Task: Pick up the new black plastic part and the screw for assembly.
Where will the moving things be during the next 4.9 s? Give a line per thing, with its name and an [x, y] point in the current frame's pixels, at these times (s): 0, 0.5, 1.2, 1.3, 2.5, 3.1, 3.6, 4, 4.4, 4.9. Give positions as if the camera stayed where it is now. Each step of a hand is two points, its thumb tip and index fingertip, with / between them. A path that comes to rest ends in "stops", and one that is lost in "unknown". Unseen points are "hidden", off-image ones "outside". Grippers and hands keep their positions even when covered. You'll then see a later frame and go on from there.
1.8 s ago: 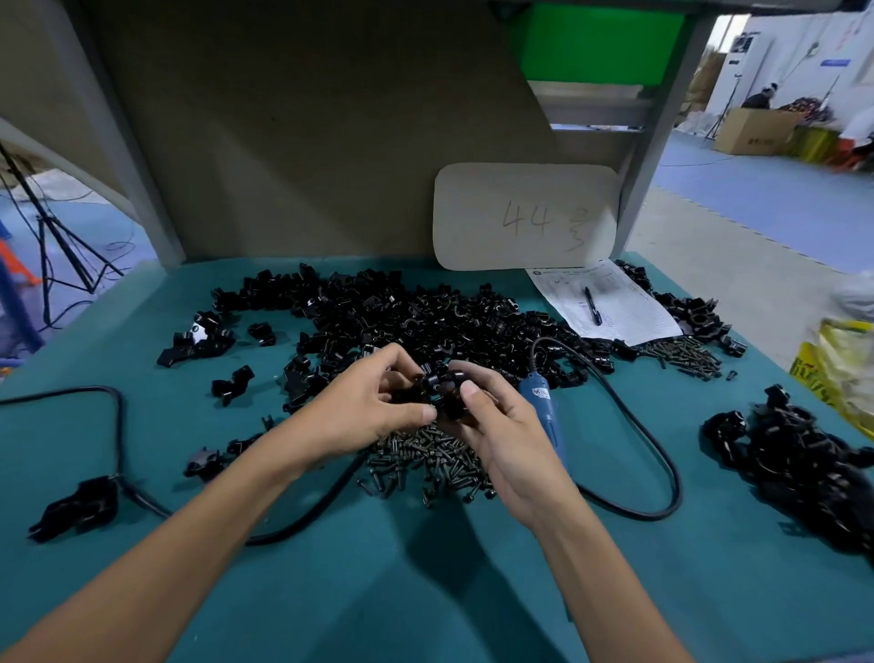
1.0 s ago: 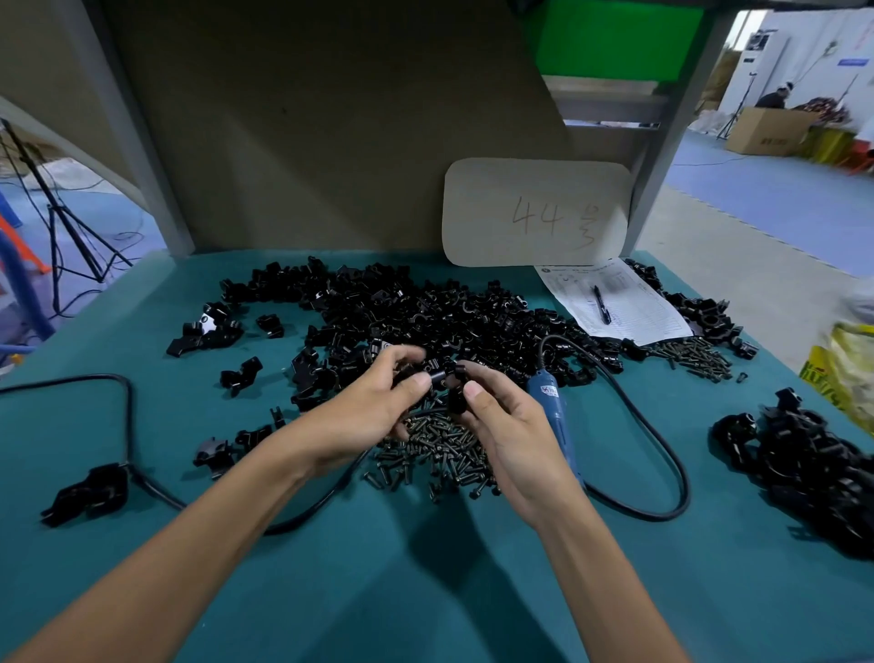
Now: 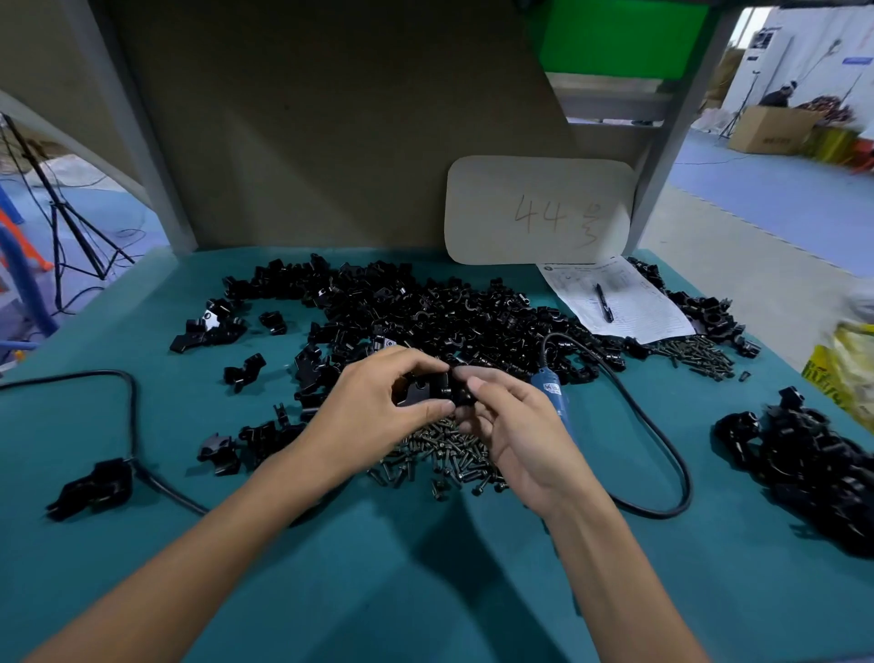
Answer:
black plastic clamp assembly: [434, 390] [436, 392] [429, 388] [432, 387] [433, 385] [413, 443] [405, 445] [407, 445] [416, 447] [425, 455]
dark metal screw: hidden hidden hidden hidden hidden hidden hidden [425, 513] [443, 445] [441, 452]
left hand: [453, 406]/[449, 369] [455, 414]/[451, 377] [452, 396]/[451, 363] [453, 390]/[454, 357] [455, 389]/[459, 353] [430, 447]/[430, 413] [420, 448]/[418, 417] [422, 449]/[419, 414] [425, 452]/[422, 416] [434, 462]/[432, 427]
right hand: [470, 387]/[451, 375] [466, 374]/[444, 361] [466, 376]/[451, 370] [466, 372]/[452, 368] [463, 365]/[452, 371] [464, 471]/[451, 460] [459, 485]/[456, 478] [430, 530]/[433, 522] [448, 454]/[446, 437] [449, 457]/[444, 440]

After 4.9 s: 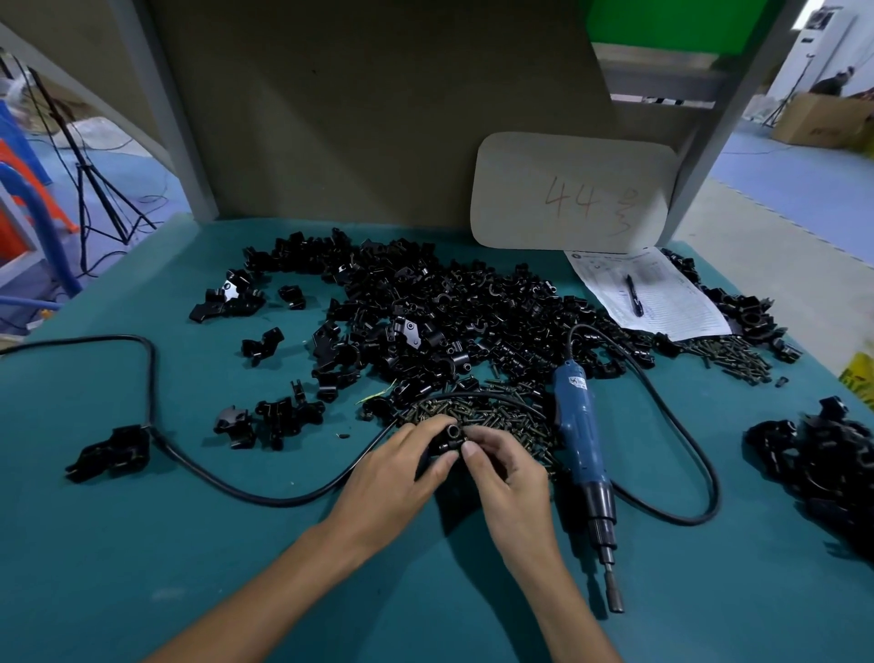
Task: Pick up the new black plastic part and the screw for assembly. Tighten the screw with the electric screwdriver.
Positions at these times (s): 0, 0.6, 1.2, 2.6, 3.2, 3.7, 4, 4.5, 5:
blue electric screwdriver: [587, 462] [587, 462] [578, 420] [588, 424] [591, 423] [576, 428] stops
right hand: [467, 446]/[463, 429] [469, 447]/[459, 432] [543, 422]/[585, 399] [637, 397]/[599, 396] [633, 395]/[600, 398] [632, 402]/[588, 393] [624, 402]/[585, 395] stops

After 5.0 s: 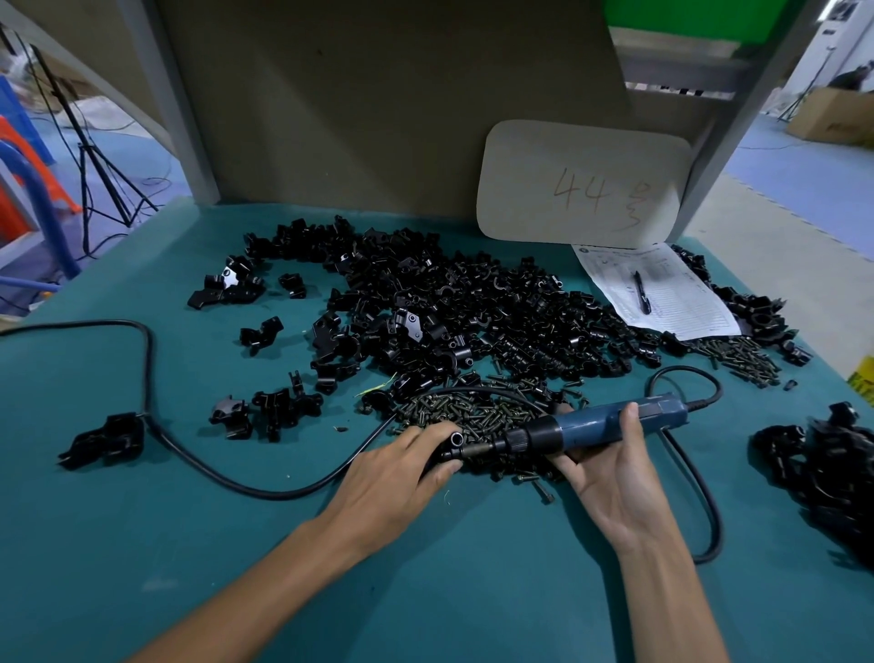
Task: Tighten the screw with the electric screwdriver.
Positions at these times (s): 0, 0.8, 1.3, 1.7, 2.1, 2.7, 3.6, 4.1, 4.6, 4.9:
blue electric screwdriver: [578, 429] [582, 421] [674, 451] [653, 488] [653, 488] [653, 488] [653, 488] [642, 459] [597, 427] [594, 429]
black plastic clamp assembly: [444, 448] [434, 442] [412, 426] [416, 425] [449, 455] [447, 456] [448, 467] [444, 461] [449, 466] [449, 472]
dark metal screw: hidden hidden hidden [544, 481] [495, 464] [474, 450] hidden hidden hidden hidden
left hand: [455, 457]/[458, 421] [452, 447]/[450, 425] [413, 389]/[432, 401] [437, 421]/[426, 445] [473, 464]/[464, 417] [464, 460]/[460, 419] [464, 476]/[468, 438] [461, 465]/[454, 463] [466, 476]/[462, 454] [463, 480]/[460, 467]
right hand: [628, 404]/[585, 395] [652, 405]/[588, 390] [628, 433]/[661, 422] [535, 483]/[549, 476] [507, 457]/[507, 459] [488, 452]/[479, 439] [465, 441]/[481, 483] [614, 447]/[642, 429] [649, 403]/[609, 405] [646, 402]/[608, 405]

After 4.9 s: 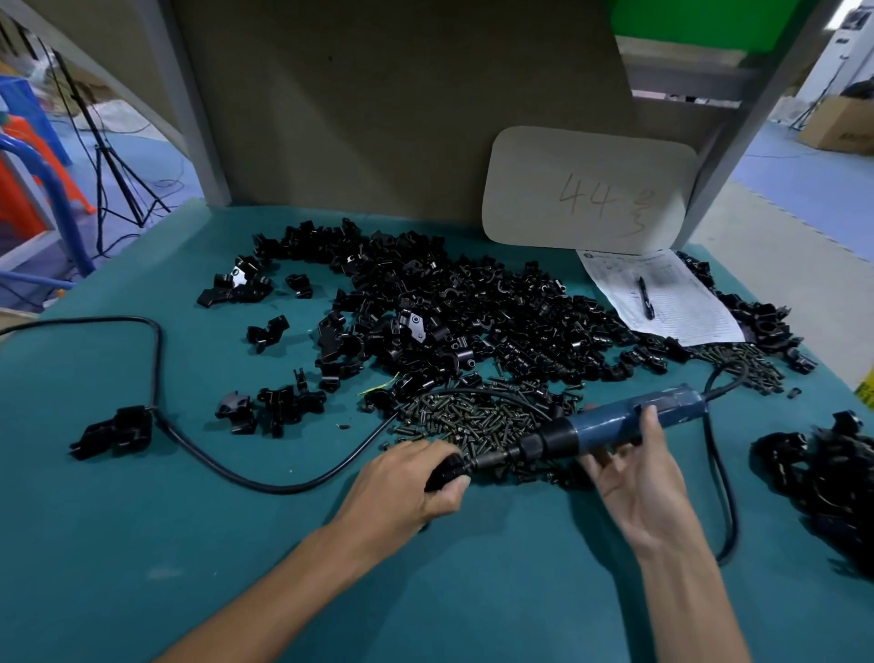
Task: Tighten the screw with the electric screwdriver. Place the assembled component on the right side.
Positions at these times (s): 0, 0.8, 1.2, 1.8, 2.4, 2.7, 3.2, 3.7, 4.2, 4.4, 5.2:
blue electric screwdriver: [593, 431] [583, 445] [579, 445] [579, 445] [579, 442] [611, 410] [622, 444] [644, 477] stops
black plastic clamp assembly: [448, 470] [447, 489] [448, 487] [448, 485] [446, 484] [428, 471] [528, 419] outside outside outside hidden
left hand: [462, 478]/[460, 466] [478, 498]/[457, 488] [480, 497]/[456, 482] [480, 496]/[457, 479] [480, 496]/[444, 488] [466, 468]/[440, 495] [553, 434]/[526, 428] [484, 358]/[477, 343] [416, 389]/[389, 378] [407, 380]/[389, 372] [430, 379]/[421, 351]
right hand: [645, 405]/[608, 407] [629, 415]/[592, 420] [627, 414]/[585, 415] [624, 415]/[579, 416] [637, 417]/[588, 412] [677, 380]/[627, 379] [574, 418]/[583, 394] outside outside outside [469, 370]/[481, 366]

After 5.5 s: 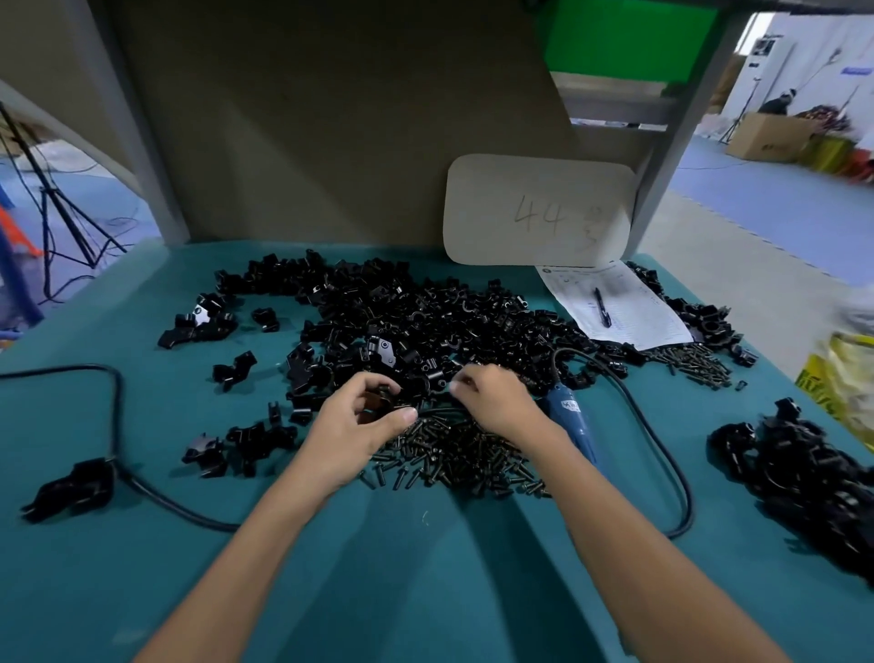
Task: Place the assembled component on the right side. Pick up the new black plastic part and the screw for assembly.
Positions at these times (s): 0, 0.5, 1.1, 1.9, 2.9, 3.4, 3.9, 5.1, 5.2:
black plastic bracket with flat plate: [378, 402] [400, 404] [401, 436] [430, 449] [415, 452] [416, 453] [419, 458] [416, 457] [413, 449]
small black plastic clamp half: hidden [461, 383] [478, 433] [467, 449] [440, 451] [447, 453] [440, 445] stops
left hand: [417, 410]/[404, 388] [401, 417]/[410, 386] [412, 434]/[405, 423] [453, 457]/[455, 426] [432, 456]/[428, 431] [433, 456]/[430, 429] [439, 458]/[428, 425] [436, 455]/[430, 428] [429, 450]/[426, 423]
right hand: [456, 381]/[457, 386] [474, 372]/[471, 383] [484, 417]/[470, 411] [477, 435]/[464, 436] [447, 464]/[433, 435] [443, 463]/[437, 429] [451, 455]/[440, 423] [444, 459]/[434, 443] [451, 447]/[436, 433]

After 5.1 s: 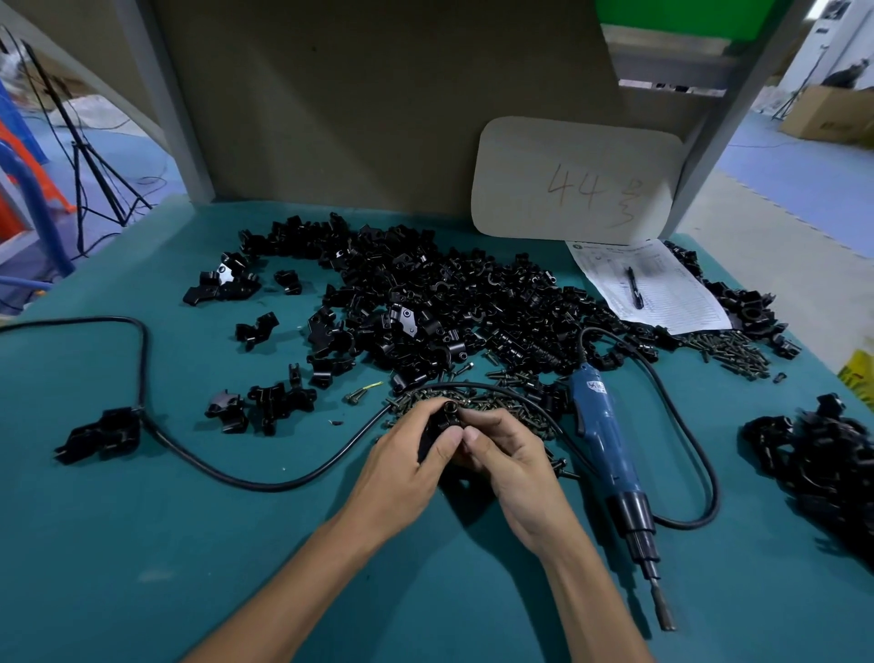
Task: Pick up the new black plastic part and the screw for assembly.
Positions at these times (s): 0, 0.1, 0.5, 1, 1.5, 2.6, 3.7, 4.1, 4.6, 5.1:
blue electric screwdriver: [619, 474] [619, 474] [619, 474] [619, 474] [619, 474] [619, 474] [621, 416] [607, 407] [596, 413] [602, 419]
black plastic bracket with flat plate: [436, 428] [432, 419] [434, 420] [431, 421] [435, 421] [436, 428] [448, 434] [448, 434] [447, 437] [450, 441]
small black plastic clamp half: [453, 417] [454, 413] [452, 409] [448, 408] [453, 412] [451, 415] [459, 424] [460, 424] [459, 428] [464, 432]
dark metal screw: hidden hidden hidden [483, 385] [466, 412] [461, 420] [470, 428] [474, 431] [468, 433] hidden
left hand: [456, 427]/[451, 399] [449, 421]/[447, 394] [450, 422]/[447, 397] [448, 422]/[446, 397] [453, 424]/[449, 398] [455, 428]/[452, 398] [465, 441]/[462, 406] [467, 442]/[462, 406] [465, 438]/[460, 410] [470, 446]/[466, 415]
right hand: [463, 432]/[455, 415] [471, 420]/[456, 405] [465, 412]/[460, 400] [491, 382]/[479, 384] [471, 409]/[457, 409] [463, 425]/[461, 414] [637, 390]/[616, 387] [640, 389]/[629, 385] [636, 398]/[612, 387] [649, 403]/[622, 397]

